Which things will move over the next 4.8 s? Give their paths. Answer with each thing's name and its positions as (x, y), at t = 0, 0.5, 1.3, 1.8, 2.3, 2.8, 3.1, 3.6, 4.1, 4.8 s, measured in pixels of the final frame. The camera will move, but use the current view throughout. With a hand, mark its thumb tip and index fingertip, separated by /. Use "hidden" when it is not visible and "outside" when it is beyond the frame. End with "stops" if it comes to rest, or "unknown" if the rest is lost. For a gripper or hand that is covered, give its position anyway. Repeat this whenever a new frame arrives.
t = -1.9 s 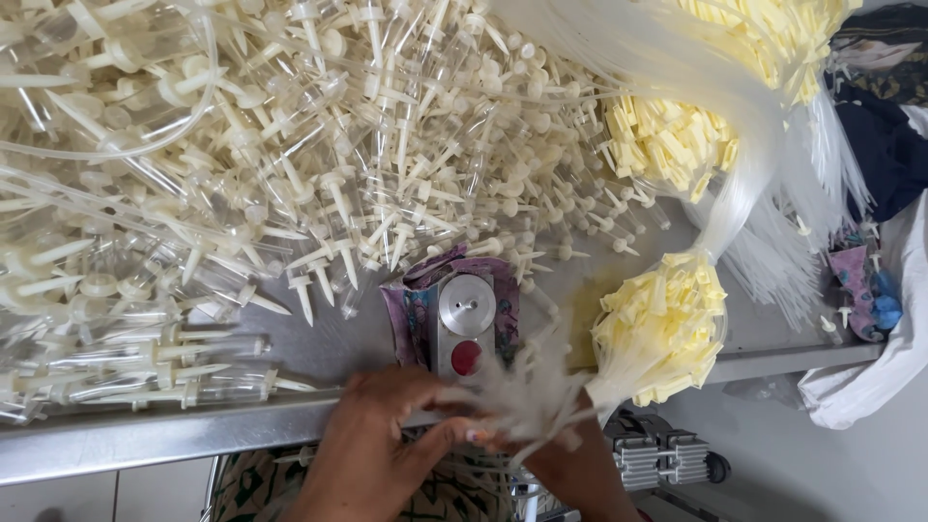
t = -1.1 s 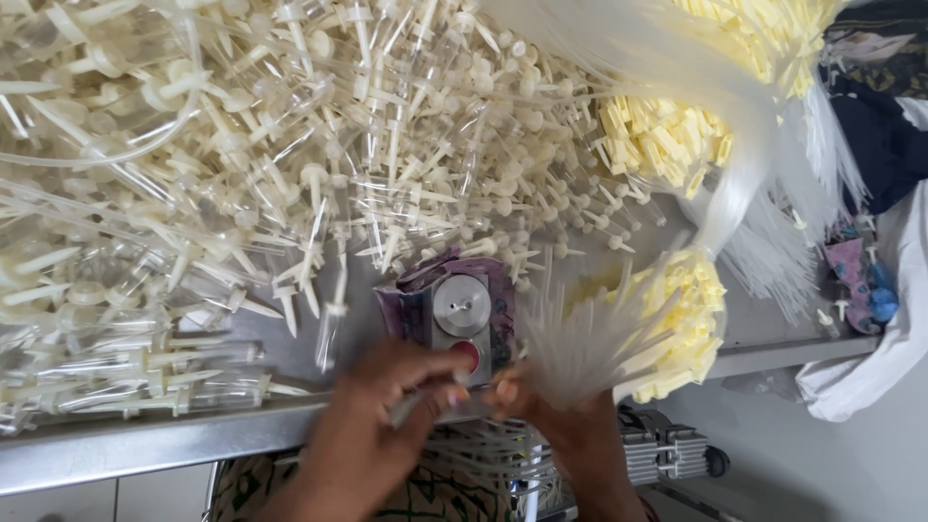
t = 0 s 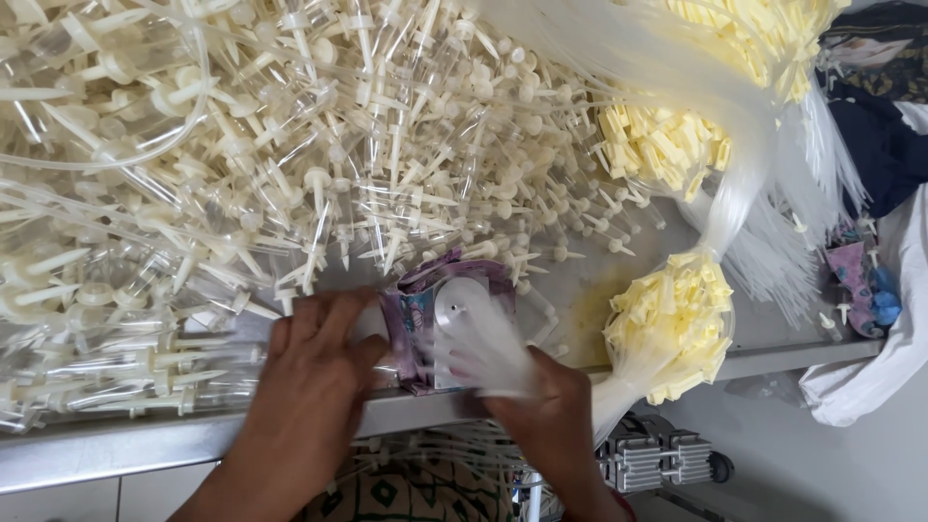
bundle of clear tubes: (493, 355) (583, 369) (535, 344) (563, 344) (579, 353) (490, 394) (493, 397) (506, 349) (566, 329) (598, 322)
clear spiked drip chamber: (362, 331) (474, 405) hidden hidden hidden hidden hidden hidden hidden hidden
clear spiked drip chamber: hidden hidden (319, 201) (463, 388) (471, 395) hidden hidden hidden hidden hidden
clear spiked drip chamber: hidden hidden hidden (362, 324) (362, 324) (362, 324) (362, 324) (364, 311) (427, 369) hidden
left hand: (364, 388)/(384, 357) (457, 421)/(484, 389) (300, 268)/(310, 224) (445, 384)/(465, 358) (458, 405)/(483, 381) (441, 402)/(450, 400) (433, 404)/(444, 395) (357, 359)/(387, 320) (441, 387)/(445, 346) (457, 461)/(462, 440)
right hand: (487, 396)/(495, 357) (507, 404)/(506, 397) (500, 380)/(503, 368) (500, 381)/(509, 357) (501, 396)/(500, 388) (475, 446)/(483, 409) (481, 451)/(495, 413) (494, 386)/(495, 350) (504, 379)/(507, 362) (520, 377)/(524, 362)

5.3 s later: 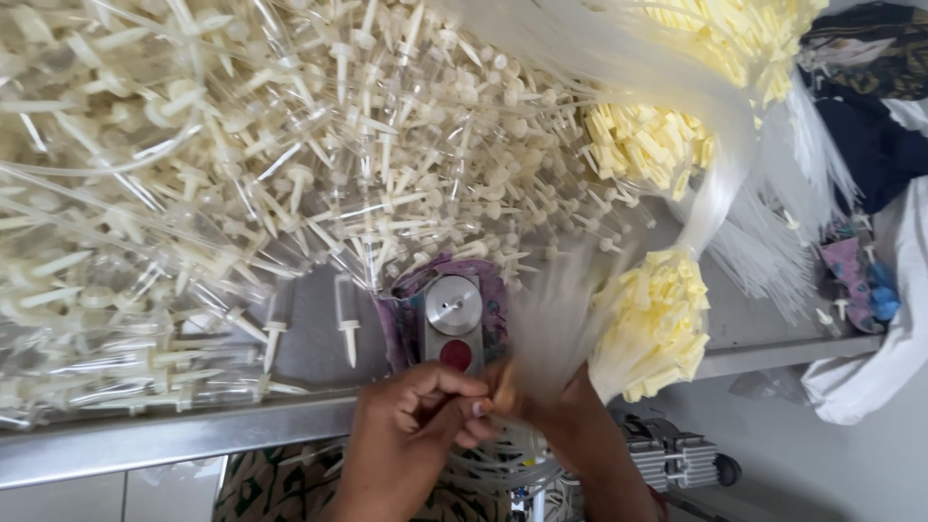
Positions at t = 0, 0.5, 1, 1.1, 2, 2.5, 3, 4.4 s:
bundle of clear tubes: (555, 334) (474, 352) (580, 352) (580, 351) (553, 344) (514, 355) (532, 337) (578, 362)
clear spiked drip chamber: (347, 316) (347, 306) (478, 397) (476, 400) hidden hidden hidden hidden
clear spiked drip chamber: hidden hidden hidden hidden (310, 284) (447, 398) hidden hidden
clear spiked drip chamber: hidden hidden hidden hidden hidden hidden (336, 288) (484, 403)
left hand: (478, 405)/(486, 395) (359, 339)/(353, 292) (461, 409)/(483, 391) (460, 410)/(482, 391) (310, 291)/(303, 267) (420, 398)/(440, 382) (330, 306)/(330, 268) (473, 415)/(493, 390)
right hand: (514, 383)/(512, 371) (480, 389)/(489, 360) (506, 397)/(506, 385) (506, 402)/(507, 389) (517, 389)/(515, 375) (485, 405)/(490, 392) (499, 380)/(505, 376) (518, 405)/(516, 398)

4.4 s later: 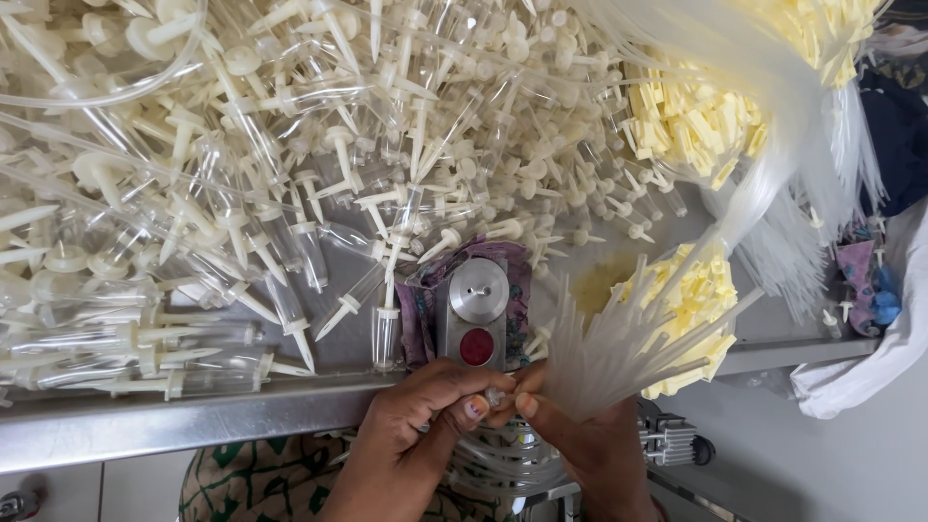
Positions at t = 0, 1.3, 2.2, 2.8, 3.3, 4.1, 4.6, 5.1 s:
bundle of clear tubes: (597, 362) (566, 342) (566, 369) (616, 354) (504, 351) (571, 348) (591, 307) (600, 286)
clear spiked drip chamber: (386, 325) (431, 357) (454, 421) hidden hidden hidden hidden hidden
clear spiked drip chamber: (354, 297) (354, 297) (354, 297) (354, 297) (386, 287) hidden hidden hidden
left hand: (479, 410)/(503, 384) (446, 372)/(452, 335) (476, 440)/(478, 420) (491, 429)/(508, 429) (368, 346)/(390, 287) (407, 371)/(437, 326) (275, 250)/(291, 181) unknown
right hand: (527, 401)/(525, 393) (520, 380)/(527, 365) (516, 406)/(521, 390) (594, 395)/(572, 389) (507, 390)/(514, 354) (515, 402)/(510, 379) unknown

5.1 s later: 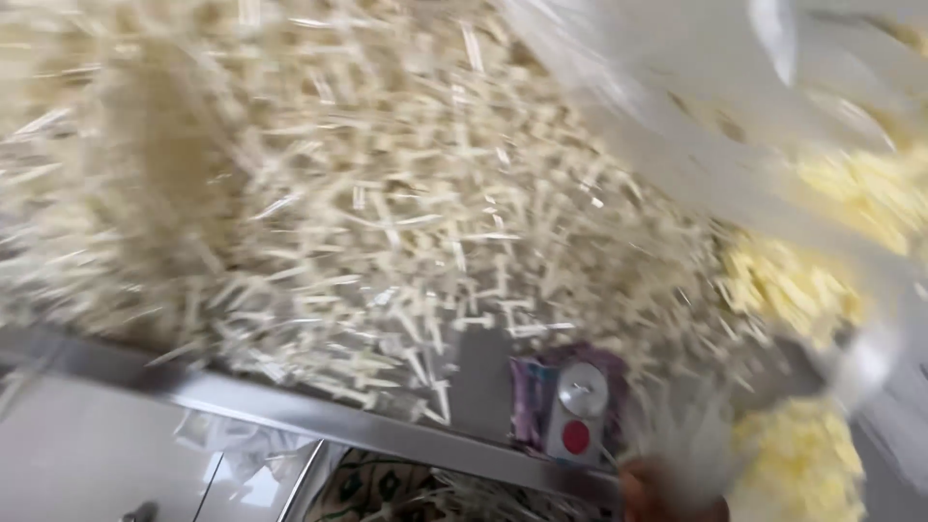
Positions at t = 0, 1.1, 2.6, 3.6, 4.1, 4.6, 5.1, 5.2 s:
bundle of clear tubes: (684, 442) (606, 457) (617, 467) (695, 490) (658, 494) (656, 468) (625, 465) (627, 462)
clear spiked drip chamber: hidden hidden (503, 371) (594, 499) (558, 500) hidden hidden hidden
clear spiked drip chamber: hidden hidden hidden (462, 400) (462, 400) (462, 400) (458, 364) (487, 384)
right hand: (643, 497)/(641, 491) (604, 487)/(612, 462) (606, 497)/(613, 466) (622, 508)/(619, 507) (605, 518)/(605, 506) (605, 502)/(608, 498) (606, 489)/(609, 464) (611, 489)/(613, 466)

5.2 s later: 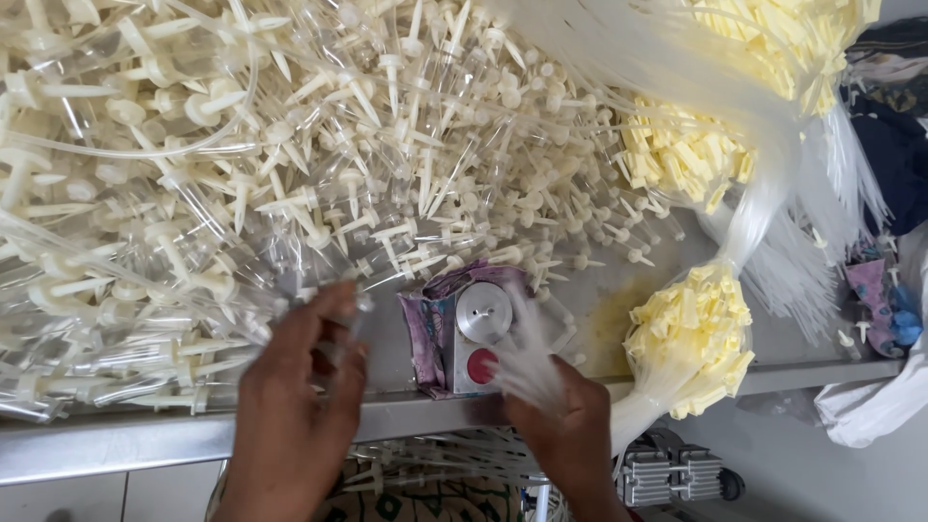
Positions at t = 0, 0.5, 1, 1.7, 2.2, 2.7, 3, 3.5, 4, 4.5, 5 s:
bundle of clear tubes: (529, 365) (591, 391) (545, 395) (587, 375) (538, 397) (511, 436) (507, 372) (588, 382) (510, 425) (503, 374) (587, 387)
clear spiked drip chamber: (345, 322) (491, 416) (460, 416) hidden hidden hidden hidden hidden hidden hidden hidden
clear spiked drip chamber: hidden hidden hidden (460, 380) (450, 432) hidden hidden hidden hidden hidden hidden
clear spiked drip chamber: hidden hidden hidden hidden hidden (344, 258) (368, 277) (493, 409) hidden hidden hidden
clear spiked drip chamber: hidden hidden hidden hidden hidden hidden hidden hidden hidden (394, 265) (485, 413)
left hand: (356, 361)/(354, 312) (474, 428)/(493, 398) (469, 412)/(482, 403) (452, 390)/(465, 354) (463, 425)/(479, 402) (360, 298)/(366, 276) (355, 292)/(358, 275) (466, 425)/(501, 393) (460, 419)/(475, 408) (372, 330)/(389, 285) (464, 424)/(500, 395)
right hand: (513, 398)/(515, 373) (517, 417)/(513, 412) (499, 436)/(506, 417) (517, 401)/(522, 385) (501, 427)/(506, 406) (492, 450)/(494, 433) (501, 402)/(505, 377) (524, 410)/(527, 385) (485, 448)/(481, 431) (502, 411)/(505, 374) (518, 409)/(520, 396)

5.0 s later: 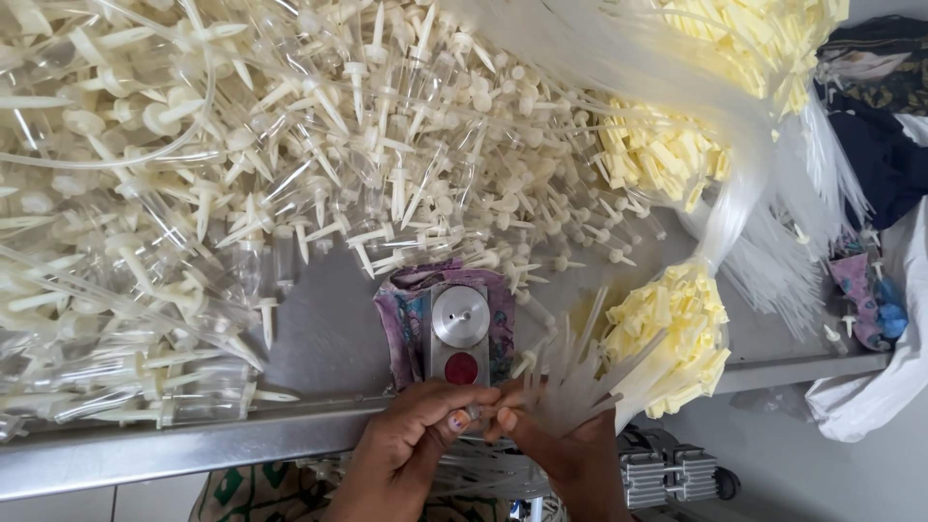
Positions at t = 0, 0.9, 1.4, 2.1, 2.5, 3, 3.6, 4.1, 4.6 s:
bundle of clear tubes: (574, 386) (531, 364) (566, 373) (546, 370) (540, 369) (531, 377) (535, 369) (558, 360) (541, 373)
clear spiked drip chamber: hidden (251, 254) (447, 403) (447, 415) (432, 413) (458, 416) hidden hidden hidden
clear spiked drip chamber: hidden hidden (303, 301) (303, 301) (303, 301) (303, 301) (303, 301) (441, 375) (447, 412)
left hand: (453, 426)/(487, 396) (277, 306)/(281, 282) (454, 412)/(465, 380) (452, 439)/(470, 408) (440, 427)/(457, 394) (439, 427)/(462, 395) (399, 405)/(410, 381) (435, 393)/(452, 350) (460, 420)/(477, 387)
right hand: (506, 410)/(508, 397) (499, 396)/(505, 385) (505, 396)/(510, 380) (493, 405)/(490, 408) (492, 408)/(492, 403) (484, 415)/(486, 407) (491, 410)/(491, 400) (504, 389)/(503, 381) (496, 403)/(493, 402)

